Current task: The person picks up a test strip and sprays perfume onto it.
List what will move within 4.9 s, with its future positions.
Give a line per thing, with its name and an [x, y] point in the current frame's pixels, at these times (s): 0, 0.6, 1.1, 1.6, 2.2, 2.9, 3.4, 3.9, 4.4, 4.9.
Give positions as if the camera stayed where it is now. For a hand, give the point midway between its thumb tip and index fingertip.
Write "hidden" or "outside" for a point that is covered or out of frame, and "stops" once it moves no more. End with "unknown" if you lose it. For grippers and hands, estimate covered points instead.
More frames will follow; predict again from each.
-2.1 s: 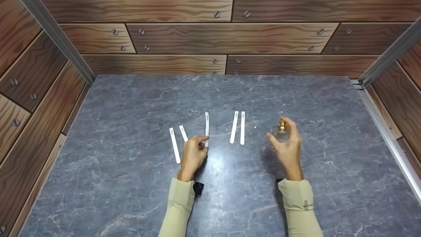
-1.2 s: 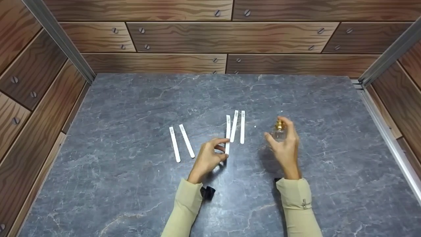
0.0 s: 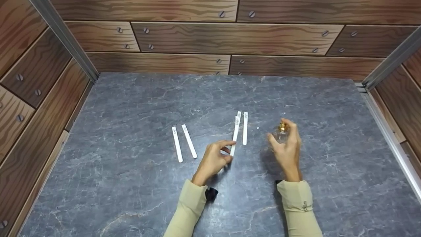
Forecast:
white paper test strip: [235, 136] [235, 136] [237, 137] [232, 130] [229, 127] stops
left hand: [238, 152] [239, 152] [240, 153] [238, 147] [236, 142] [236, 140] [236, 139] [237, 138] [236, 137] [231, 138]

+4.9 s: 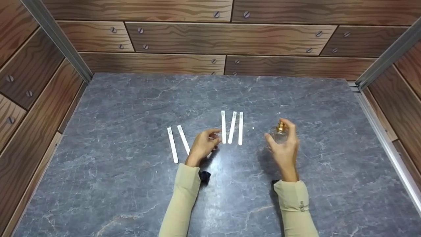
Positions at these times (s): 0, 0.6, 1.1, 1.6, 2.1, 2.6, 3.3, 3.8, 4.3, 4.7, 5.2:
white paper test strip: [184, 142] [184, 142] [184, 142] [184, 142] [184, 142] [184, 142] [185, 142] [188, 138] [193, 130] [205, 130] [214, 132]
left hand: [226, 138] [217, 139] [207, 140] [197, 142] [189, 145] [191, 147] [194, 149] [197, 151] [199, 146] [211, 145] [219, 147]

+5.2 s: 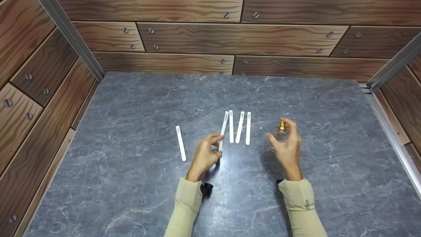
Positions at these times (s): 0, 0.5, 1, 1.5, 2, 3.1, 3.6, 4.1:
white paper test strip: [223, 131] [230, 132] [235, 132] [235, 132] [234, 130] [226, 127] [223, 125] [221, 124]
glass perfume bottle with gold sprayer: [282, 134] [278, 134] [274, 134] [274, 134] [277, 134] [281, 135] stops
left hand: [227, 147] [234, 146] [239, 148] [239, 148] [239, 146] [232, 141] [230, 140] [229, 139]

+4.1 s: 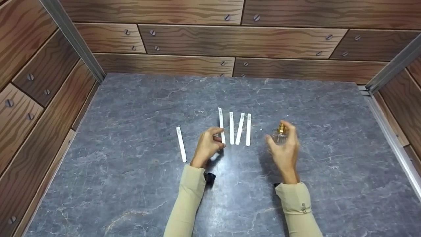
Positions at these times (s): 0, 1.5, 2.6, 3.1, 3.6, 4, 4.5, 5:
left hand: [229, 141] [228, 137] [218, 139] [210, 141] [201, 142] [197, 144] [190, 147] [188, 149]

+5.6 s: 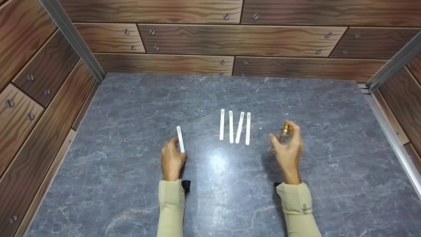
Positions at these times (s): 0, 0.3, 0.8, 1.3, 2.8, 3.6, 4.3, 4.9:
white paper test strip: [181, 142] [187, 141] [183, 139] [196, 131] [229, 132] [231, 132] [233, 129] [219, 126]
glass perfume bottle with gold sprayer: [285, 137] [285, 137] [285, 137] [284, 137] [271, 134] [272, 133] [275, 133] [278, 134]
left hand: [188, 149] [189, 150] [191, 150] [202, 145] [233, 147] [235, 147] [236, 146] [225, 141]
right hand: [282, 131] [283, 132] [282, 131] [281, 132] [270, 130] [271, 128] [273, 128] [277, 127]

